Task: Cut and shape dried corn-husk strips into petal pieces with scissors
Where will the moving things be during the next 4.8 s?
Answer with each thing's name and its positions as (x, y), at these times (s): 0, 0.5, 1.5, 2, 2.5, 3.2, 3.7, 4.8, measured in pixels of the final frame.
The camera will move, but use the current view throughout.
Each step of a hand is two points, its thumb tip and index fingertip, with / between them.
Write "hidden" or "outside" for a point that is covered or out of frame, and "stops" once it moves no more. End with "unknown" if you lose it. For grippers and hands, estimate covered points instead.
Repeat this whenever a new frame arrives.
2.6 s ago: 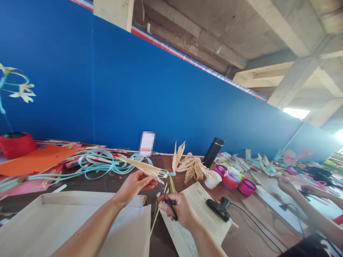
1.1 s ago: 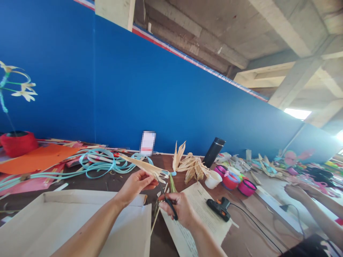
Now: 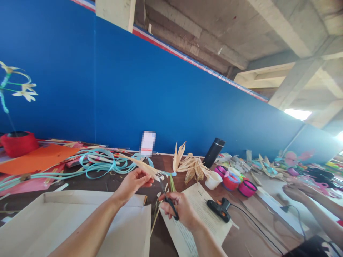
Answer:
large fringed corn husk: (145, 168) (145, 166) (149, 166) (149, 167) (147, 166) (145, 167) (155, 164) (166, 171)
left hand: (151, 176)/(149, 178) (152, 176)/(150, 179) (158, 179)/(155, 182) (158, 179)/(155, 182) (157, 179)/(155, 182) (152, 175)/(149, 177) (151, 177)/(151, 176) (154, 181)/(155, 174)

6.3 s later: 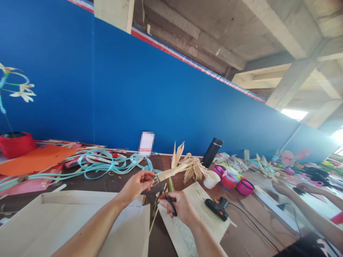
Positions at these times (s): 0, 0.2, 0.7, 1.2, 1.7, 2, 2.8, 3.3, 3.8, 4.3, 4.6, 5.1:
black-handled scissors: (168, 198) (169, 194) (170, 190) (162, 185) (163, 193) (164, 193) (171, 184) (170, 184) (172, 182) (167, 187) (164, 193) (162, 194)
large fringed corn husk: (170, 173) (172, 177) (176, 177) stops
small corn-husk petal piece: hidden (152, 180) (151, 179) (149, 173) (150, 174) (150, 173) (158, 178) (161, 181) (162, 184) (157, 181) (152, 175) (152, 174)
left hand: (154, 182)/(154, 176) (154, 181)/(153, 175) (153, 180)/(152, 174) (151, 175)/(149, 170) (152, 173)/(150, 171) (152, 173)/(150, 170) (159, 182)/(158, 175) (162, 182)/(160, 178) (164, 183)/(159, 187) (159, 178)/(156, 181) (154, 174)/(152, 177) (154, 174)/(152, 178)
right hand: (161, 200)/(160, 201) (162, 195)/(163, 196) (163, 190)/(164, 188) (156, 186)/(155, 184) (155, 193)/(154, 192) (156, 195)/(155, 193) (162, 185)/(165, 175) (162, 186)/(165, 178) (165, 184)/(168, 177) (161, 189)/(160, 184) (159, 194)/(156, 192) (156, 199)/(154, 196)

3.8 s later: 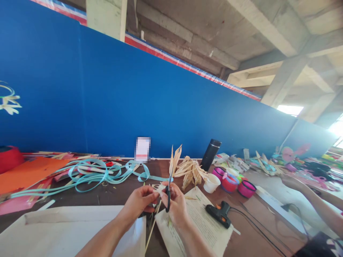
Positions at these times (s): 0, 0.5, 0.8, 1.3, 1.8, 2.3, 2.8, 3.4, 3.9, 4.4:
black-handled scissors: (168, 191) (163, 196) (160, 203) (159, 204) (160, 205) (160, 205) (160, 204) (169, 192) stops
small corn-husk petal piece: (158, 193) (153, 190) (148, 183) (148, 182) (147, 181) (147, 182) (147, 182) (159, 191) (160, 193) (158, 198)
left hand: (160, 192)/(156, 197) (155, 187)/(152, 190) (149, 183)/(148, 186) (149, 183)/(148, 186) (148, 182)/(146, 185) (148, 183)/(146, 186) (148, 182)/(147, 187) (154, 201)/(158, 200) (156, 196)/(160, 195) (163, 198)/(158, 201)
right hand: (161, 193)/(164, 185) (156, 199)/(156, 193) (155, 204)/(152, 202) (152, 211)/(150, 207) (153, 211)/(151, 207) (153, 209)/(151, 206) (154, 207)/(151, 206) (162, 194)/(161, 188) (162, 195)/(164, 188) (163, 196)/(164, 187)

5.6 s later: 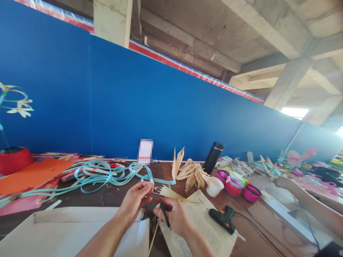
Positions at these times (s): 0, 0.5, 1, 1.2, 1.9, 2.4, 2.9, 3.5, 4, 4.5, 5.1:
black-handled scissors: (163, 208) (163, 208) (163, 208) (163, 208) (163, 207) (162, 208) (163, 208) (162, 207) (164, 205) (174, 192) (174, 192)
small corn-husk petal piece: (152, 183) (152, 184) (152, 184) (152, 184) (152, 183) (152, 184) (151, 184) (151, 184) (152, 185) (157, 187) (162, 193)
left hand: (152, 185)/(152, 187) (153, 186)/(152, 188) (152, 185)/(151, 187) (153, 185)/(151, 187) (153, 185)/(151, 188) (152, 185)/(151, 188) (153, 186)/(152, 188) (152, 185)/(151, 188) (153, 186)/(152, 188) (158, 189)/(157, 190) (159, 201)/(165, 201)
right hand: (155, 211)/(154, 208) (154, 209)/(153, 207) (154, 211)/(152, 207) (154, 210)/(152, 207) (153, 210)/(152, 207) (153, 210)/(152, 209) (154, 209)/(152, 209) (154, 209)/(153, 208) (156, 204)/(155, 204) (166, 194)/(166, 187) (166, 195)/(168, 187)

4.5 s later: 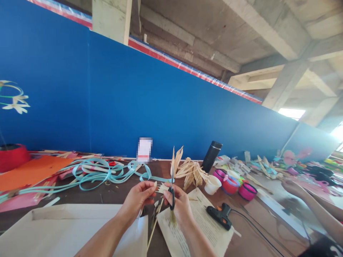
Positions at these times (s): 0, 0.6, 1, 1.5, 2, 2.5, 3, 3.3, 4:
black-handled scissors: (173, 189) (173, 190) (172, 190) (171, 191) (167, 195) (162, 204) stops
small corn-husk petal piece: (155, 185) (161, 191) (162, 194) (162, 197) (156, 189) (150, 182) stops
left hand: (157, 187)/(156, 187) (158, 198)/(164, 198) (160, 200)/(165, 198) (163, 195)/(162, 197) (158, 190)/(156, 192) (153, 184)/(151, 185) stops
right hand: (165, 191)/(165, 185) (165, 193)/(167, 184) (165, 194)/(167, 185) (164, 196)/(166, 186) (161, 197)/(160, 192) (154, 206)/(152, 204) stops

